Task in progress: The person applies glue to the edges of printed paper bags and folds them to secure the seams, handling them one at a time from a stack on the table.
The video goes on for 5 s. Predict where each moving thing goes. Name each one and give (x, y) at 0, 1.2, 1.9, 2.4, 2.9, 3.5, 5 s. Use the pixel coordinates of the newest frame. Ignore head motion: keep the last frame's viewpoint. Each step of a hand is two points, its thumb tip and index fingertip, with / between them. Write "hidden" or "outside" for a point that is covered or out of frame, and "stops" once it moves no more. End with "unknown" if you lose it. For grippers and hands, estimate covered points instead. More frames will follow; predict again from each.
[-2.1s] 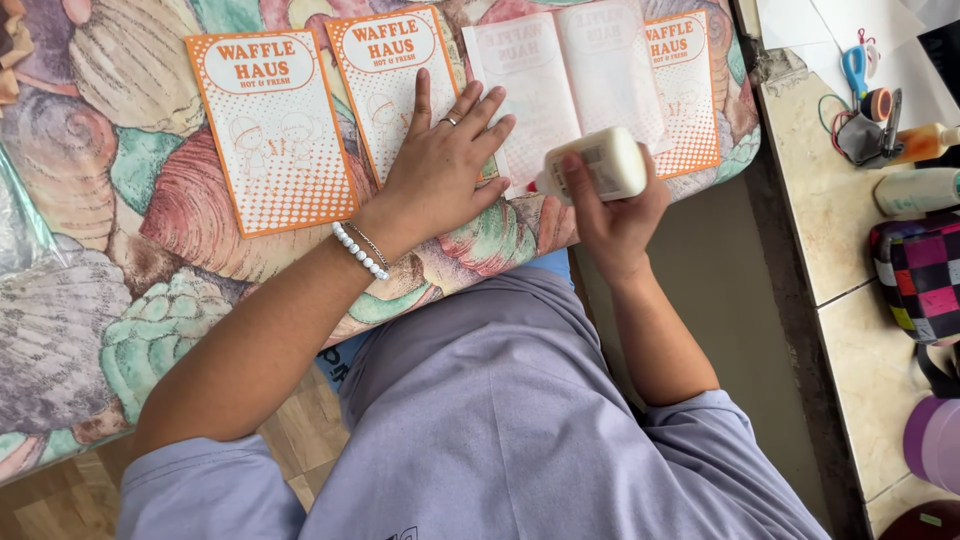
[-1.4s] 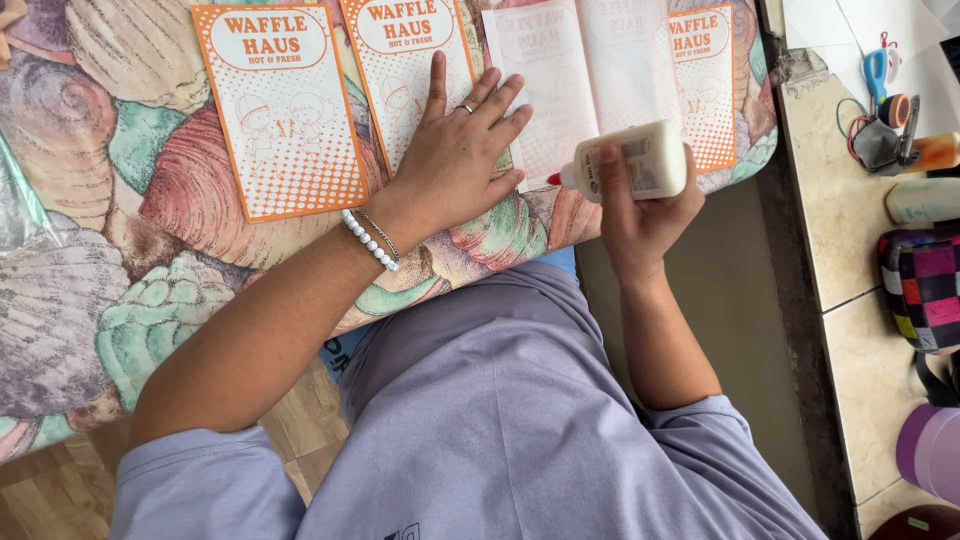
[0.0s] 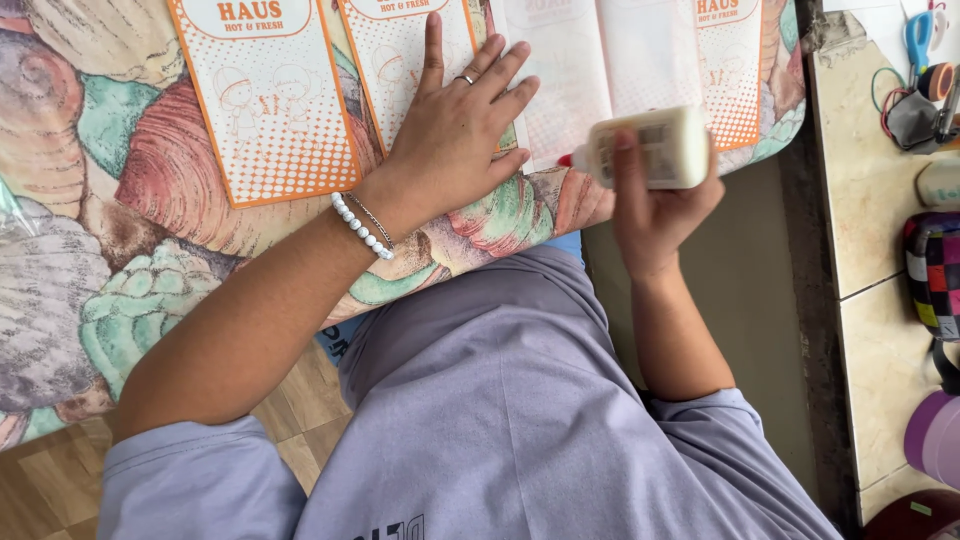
white glue bottle with red tip: (648, 150) (714, 139) (704, 140) (826, 209) (820, 230) (801, 186) (611, 190)
orange and white Waffle Haus paper bag: (597, 67) (604, 69) (601, 64) (611, 50) (625, 49) (552, 71) (573, 98)
left hand: (529, 154)/(537, 80) (529, 152)/(537, 80) (528, 153)/(534, 84) (623, 21)/outside outside (475, 44)/(507, 49) (521, 189)/(507, 97)
right hand: (629, 131)/(659, 140) (701, 119)/(732, 119) (701, 122)/(736, 116) (842, 192)/(824, 201) (841, 216)/(821, 222) (819, 165)/(801, 169) (580, 180)/(614, 158)

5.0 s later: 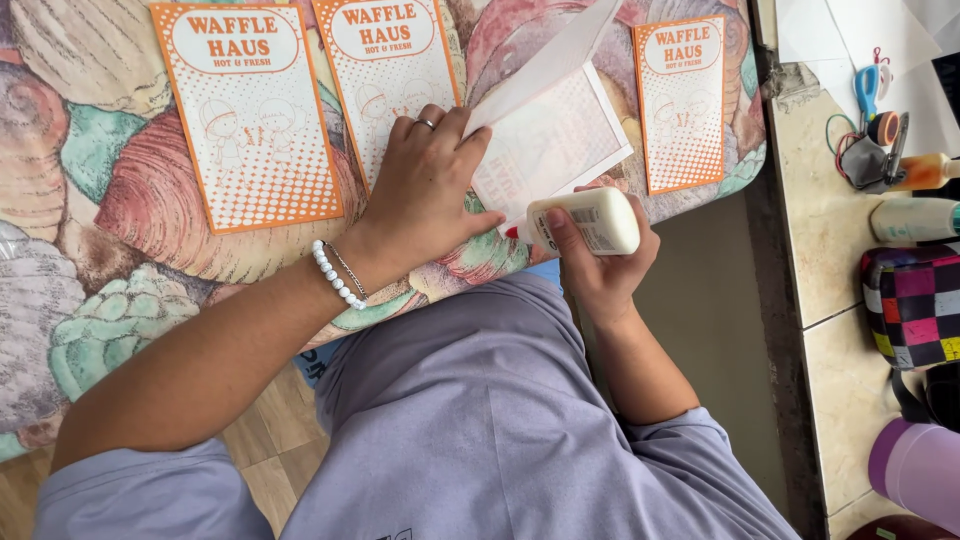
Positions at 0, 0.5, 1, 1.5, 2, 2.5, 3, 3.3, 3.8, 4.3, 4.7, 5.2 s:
white glue bottle with red tip: (582, 222) (581, 225) (585, 222) (619, 202) (651, 182) (680, 165) (692, 164) (743, 147) (843, 160) (888, 214) (889, 200) (874, 194)
orange and white Waffle Haus paper bag: (547, 135) (547, 135) (549, 135) (550, 135) (549, 135) (548, 136) (552, 136) (553, 136) (577, 148) (552, 138) (550, 138) (608, 185)
left hand: (498, 218)/(485, 132) (505, 232)/(484, 134) (506, 231)/(483, 138) (502, 228)/(484, 138) (503, 228)/(486, 137) (501, 227)/(485, 136) (503, 227)/(488, 133) (504, 228)/(489, 136) (524, 258)/(494, 206) (547, 117)/(541, 66) (536, 115)/(544, 78) (581, 189)/(579, 167)
right hand: (553, 212)/(585, 193) (559, 213)/(588, 193) (564, 207)/(592, 192) (606, 185)/(638, 181) (638, 165)/(680, 161) (672, 144)/(728, 126) (683, 144)/(735, 132) (738, 126)/(779, 120) (878, 155)/(841, 129) (866, 223)/(869, 210) (866, 207)/(901, 205) (828, 181)/(919, 189)

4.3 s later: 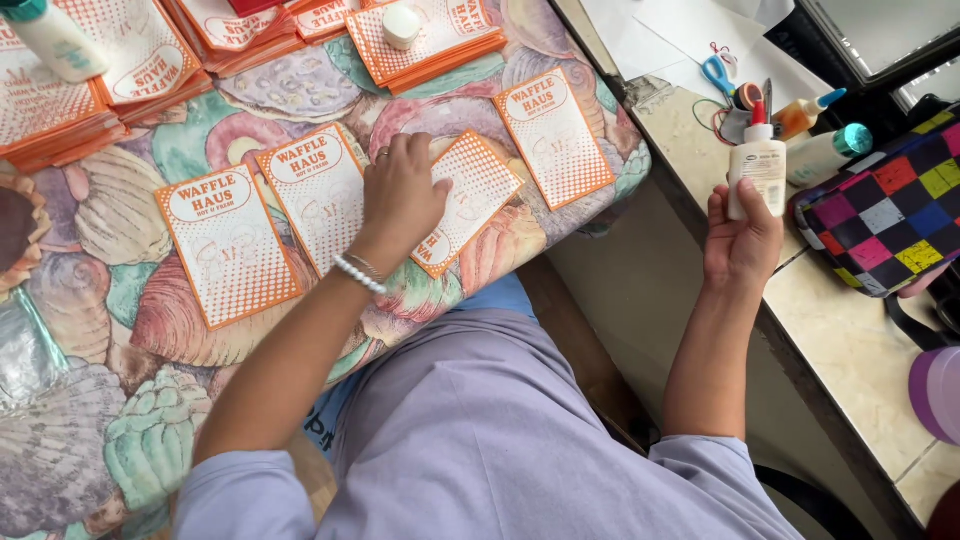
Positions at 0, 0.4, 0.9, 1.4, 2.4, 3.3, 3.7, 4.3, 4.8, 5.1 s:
white glue bottle with red tip: (758, 170) (754, 159) (738, 158) (730, 158) stops
orange and white Waffle Haus paper bag: (458, 199) (461, 200) (473, 217) (467, 247) (463, 276) (445, 251) (433, 250) (432, 274) (446, 253) (446, 259)
left hand: (448, 187)/(427, 154) (443, 188)/(439, 161) (452, 226)/(449, 211) (450, 259)/(438, 241) (398, 236)/(406, 228) (403, 239)/(407, 234) (393, 243)/(400, 243) (389, 278)/(363, 232) (364, 240)/(359, 235) (357, 237)/(350, 232)
right hand: (745, 183)/(754, 172) (741, 171)/(777, 159) (705, 161)/(773, 142) (511, 216)/(579, 141) (507, 219)/(568, 143) (457, 232)/(475, 186) (460, 215)/(474, 216) (469, 241)/(483, 161) (519, 226)/(535, 156) (520, 209)/(549, 142)

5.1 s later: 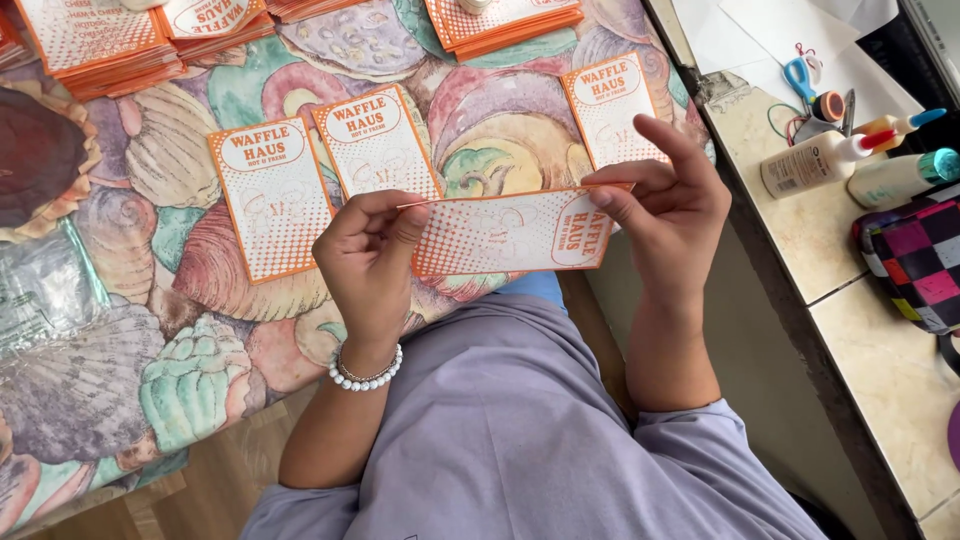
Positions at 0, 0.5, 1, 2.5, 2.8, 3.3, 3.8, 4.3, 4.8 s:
orange and white Waffle Haus paper bag: (510, 233) (519, 233) (524, 232) (516, 240) (519, 233) (545, 213) (616, 126) stops
left hand: (422, 199)/(414, 193) (416, 206)/(415, 203) (422, 206)/(421, 202) (488, 284)/(469, 227) (489, 279)/(470, 224) (482, 323)/(471, 263) (404, 248)/(405, 209) (376, 234)/(371, 243) (297, 200)/(295, 204)
right hand: (594, 190)/(639, 120) (613, 185)/(670, 124) (617, 186)/(673, 135) (554, 205)/(547, 176) (619, 214)/(611, 216) (570, 249)/(591, 202) (658, 143)/(676, 74) (417, 248)/(410, 217) (398, 244)/(371, 220)

